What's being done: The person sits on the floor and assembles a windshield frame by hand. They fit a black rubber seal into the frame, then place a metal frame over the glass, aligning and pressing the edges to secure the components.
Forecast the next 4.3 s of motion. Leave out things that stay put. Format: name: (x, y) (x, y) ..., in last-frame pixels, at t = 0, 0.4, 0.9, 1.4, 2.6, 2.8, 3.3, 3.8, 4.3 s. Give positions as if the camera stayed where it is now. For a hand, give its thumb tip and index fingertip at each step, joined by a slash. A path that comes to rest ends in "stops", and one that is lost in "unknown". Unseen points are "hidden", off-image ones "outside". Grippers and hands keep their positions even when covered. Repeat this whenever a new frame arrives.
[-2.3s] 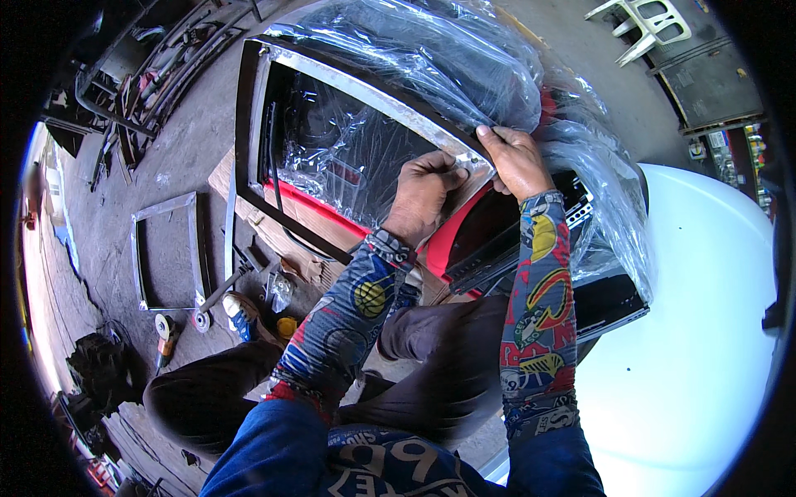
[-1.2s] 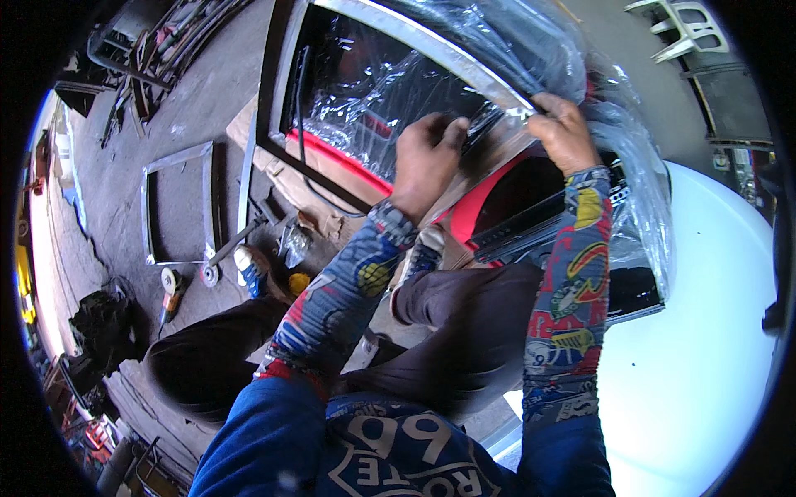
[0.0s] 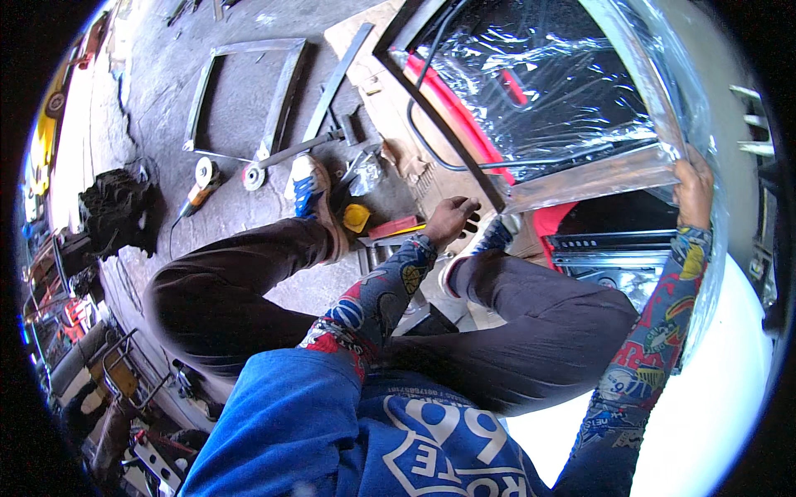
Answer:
left hand: (475, 200)/(478, 209) (339, 176)/(339, 181) (342, 171)/(341, 172) (353, 184)/(351, 181) (360, 190)/(356, 196) (359, 195)/(355, 200) (353, 185)/(351, 190) (376, 192)/(367, 191) (364, 182)/(367, 183)
right hand: (678, 156)/(672, 143) (683, 163)/(678, 150) (688, 181)/(686, 167) (689, 178)/(683, 165) (688, 175)/(685, 165) (689, 173)/(685, 169) (687, 167)/(681, 162) (686, 167)/(679, 162) (678, 168)/(675, 154)

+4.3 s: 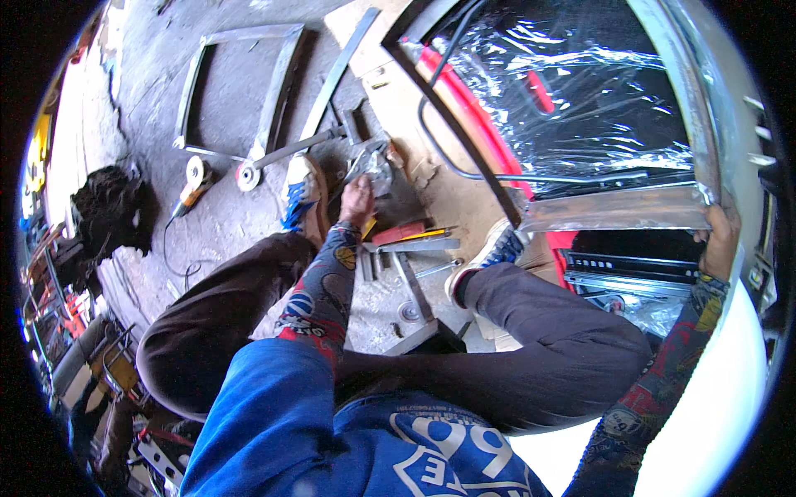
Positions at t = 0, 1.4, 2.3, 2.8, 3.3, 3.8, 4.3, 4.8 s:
metal window frame: (553, 99) (557, 101) (611, 98) (631, 98) (634, 101) (642, 109) (646, 110) (583, 75)
left hand: (367, 182)/(371, 183) (381, 172)/(374, 167) (476, 161)/(476, 154) (697, 195)/(697, 189) (693, 198)/(691, 192) (698, 205)/(705, 197) (693, 210)/(709, 204) (693, 202)/(703, 186)
right hand: (705, 202)/(702, 184) (707, 205)/(703, 182) (697, 205)/(692, 181) (709, 191)/(689, 181) (713, 174)/(689, 177) (708, 181)/(689, 175) (708, 212)/(694, 184) (708, 203)/(695, 171)

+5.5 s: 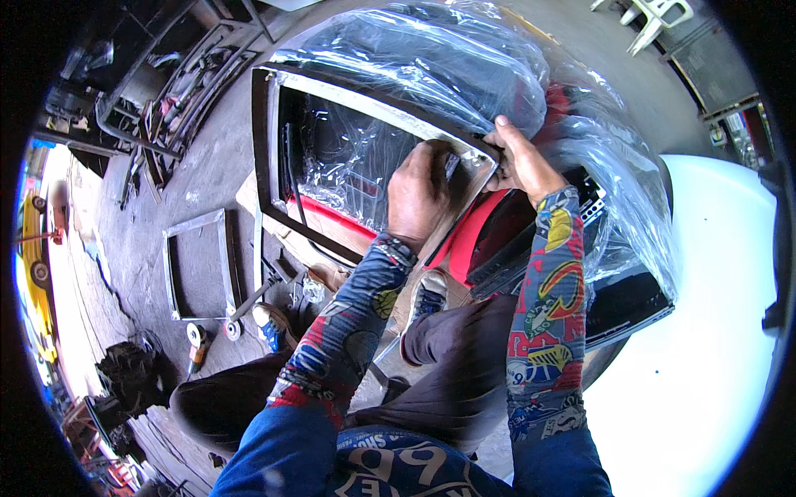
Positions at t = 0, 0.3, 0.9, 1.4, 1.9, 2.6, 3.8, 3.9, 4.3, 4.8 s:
left hand: (451, 162)/(446, 148) (448, 150)/(439, 141) (462, 173)/(466, 181) (449, 150)/(460, 153) (451, 167)/(465, 163) (326, 258)/(333, 247) (273, 405)/(273, 407) (248, 393)/(242, 397) (202, 373)/(184, 363) (221, 364)/(214, 367)
right hand: (498, 118)/(475, 148) (494, 114)/(475, 149) (496, 108)/(475, 143) (488, 113)/(478, 141) (487, 114)/(474, 146) (488, 105)/(497, 135) (352, 220)/(362, 205) (326, 297)/(328, 286) (367, 319)/(374, 313) (352, 326)/(357, 324)

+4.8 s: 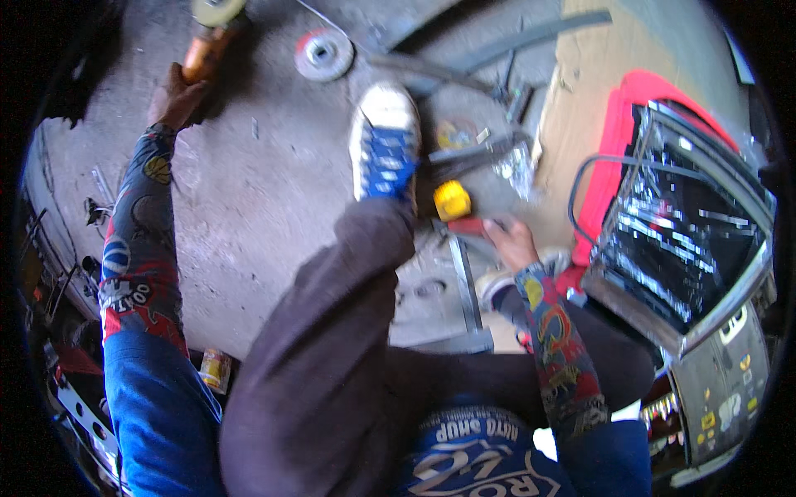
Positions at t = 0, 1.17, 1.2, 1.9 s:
orange angle grinder: (205, 50) (262, 173) (274, 198) outside
black grinding disc: (429, 290) (454, 246) (475, 245) (534, 496)
left hand: (211, 78)/(190, 74) (304, 223)/(283, 205) (320, 248)/(290, 219) outside
right hand: (487, 223)/(487, 222) (465, 244)/(454, 229) (489, 230)/(475, 214) (575, 486)/(585, 461)

